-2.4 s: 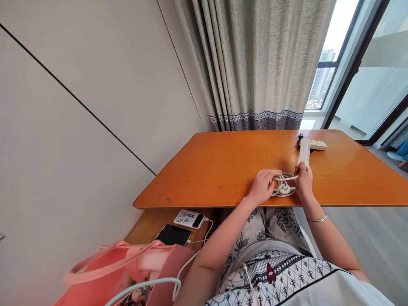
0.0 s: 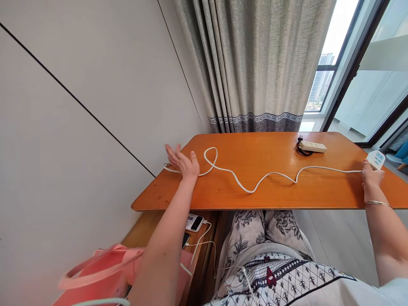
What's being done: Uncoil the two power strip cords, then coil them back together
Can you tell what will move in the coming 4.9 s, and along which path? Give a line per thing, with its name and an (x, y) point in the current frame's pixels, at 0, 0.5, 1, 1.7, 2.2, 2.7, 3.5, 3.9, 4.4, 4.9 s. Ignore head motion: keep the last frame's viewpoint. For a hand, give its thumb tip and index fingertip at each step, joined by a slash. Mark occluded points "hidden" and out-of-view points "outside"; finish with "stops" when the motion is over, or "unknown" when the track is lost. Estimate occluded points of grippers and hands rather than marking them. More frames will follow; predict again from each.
white power strip with white cord: hidden (373, 160) (367, 161) stops
cream power strip with black cord: (312, 147) (312, 147) (312, 147) (315, 145) (290, 134) (293, 115) (364, 150) (354, 152) stops
left hand: (195, 153)/(181, 146) (211, 164)/(209, 171) (199, 163)/(200, 163) (201, 161)/(201, 162) (215, 153)/(218, 152) (260, 162)/(258, 155) (216, 155)/(214, 151) (210, 161)/(210, 160) (230, 159)/(227, 160) (253, 169)/(253, 167)

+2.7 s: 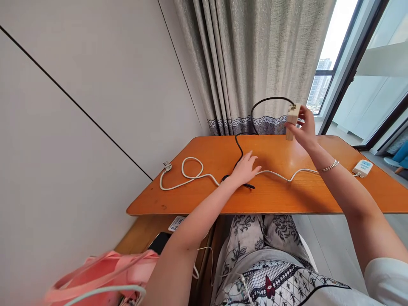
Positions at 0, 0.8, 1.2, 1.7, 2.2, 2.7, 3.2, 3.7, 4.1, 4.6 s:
white power strip with white cord: (362, 168) (362, 168) (362, 168) (362, 168) (364, 168) (361, 168) (328, 176) (305, 181) (277, 188) (263, 192)
cream power strip with black cord: (292, 122) (362, 157) (352, 159) (350, 159) (351, 159) (349, 160) (295, 175) (292, 172) (265, 178) (260, 175)
left hand: (259, 166)/(257, 159) (215, 158)/(213, 154) (209, 165)/(209, 164) (229, 163)/(226, 163) (252, 173)/(252, 171) (238, 151)/(237, 151) (274, 164)/(277, 150) (271, 167)/(268, 175) (256, 173)/(248, 179) (241, 152)/(236, 163)
right hand: (286, 124)/(297, 102) (350, 160)/(342, 158) (345, 162)/(340, 162) (299, 157)/(293, 153) (263, 171)/(260, 168) (277, 110)/(278, 112) (256, 55)/(255, 72) (289, 61)/(294, 66) (314, 91)/(313, 86) (316, 134)/(319, 132)

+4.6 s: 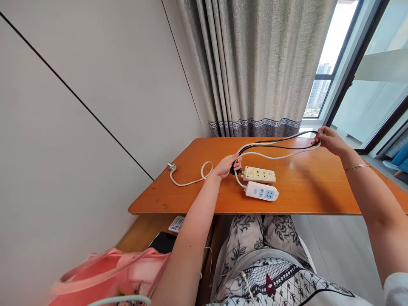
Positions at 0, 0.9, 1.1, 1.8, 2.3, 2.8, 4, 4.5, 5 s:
white power strip with white cord: (262, 192) (259, 185) (262, 185) (283, 195) (283, 192) (284, 201) stops
cream power strip with black cord: (259, 175) (256, 172) (258, 172) (266, 173) (277, 180) hidden (285, 185) stops
left hand: (241, 153)/(236, 163) (231, 144)/(232, 154) (233, 141)/(235, 154) (253, 142)/(264, 161) (266, 172)/(269, 150) (273, 181)/(272, 166) (265, 176)/(264, 176) (266, 172)/(262, 172) (264, 171)/(267, 173)
right hand: (314, 136)/(317, 134) (304, 170)/(301, 173) (300, 178)/(297, 175) (257, 203)/(260, 200) (262, 132)/(265, 137) (260, 132)/(260, 142) (268, 176)/(263, 151) (267, 166)/(269, 159) (268, 160)/(271, 155)

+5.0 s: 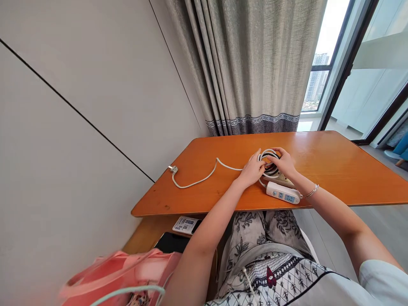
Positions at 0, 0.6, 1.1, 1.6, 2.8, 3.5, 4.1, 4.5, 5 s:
white power strip with white cord: (283, 194) (284, 193) (281, 191) (274, 193) (267, 206) (265, 208) (256, 182) (264, 162) (272, 170)
cream power strip with black cord: (284, 181) (281, 180) (281, 179) (279, 179) (280, 187) (281, 191) (270, 170) (279, 162) (285, 171)
left hand: (263, 168)/(267, 169) (265, 170)/(264, 171) (267, 169)/(263, 168) (267, 168)/(261, 152) (273, 177)/(272, 152) (273, 179)/(272, 161) (253, 167)/(246, 146) (225, 170)/(227, 172) (225, 156)/(224, 158)
right hand: (267, 156)/(270, 151) (266, 154)/(266, 154) (270, 154)/(263, 150) (264, 153)/(261, 153) (266, 155)/(261, 156) (262, 148)/(264, 154) (279, 109)/(284, 110) (313, 97)/(314, 98) (299, 107)/(301, 106)

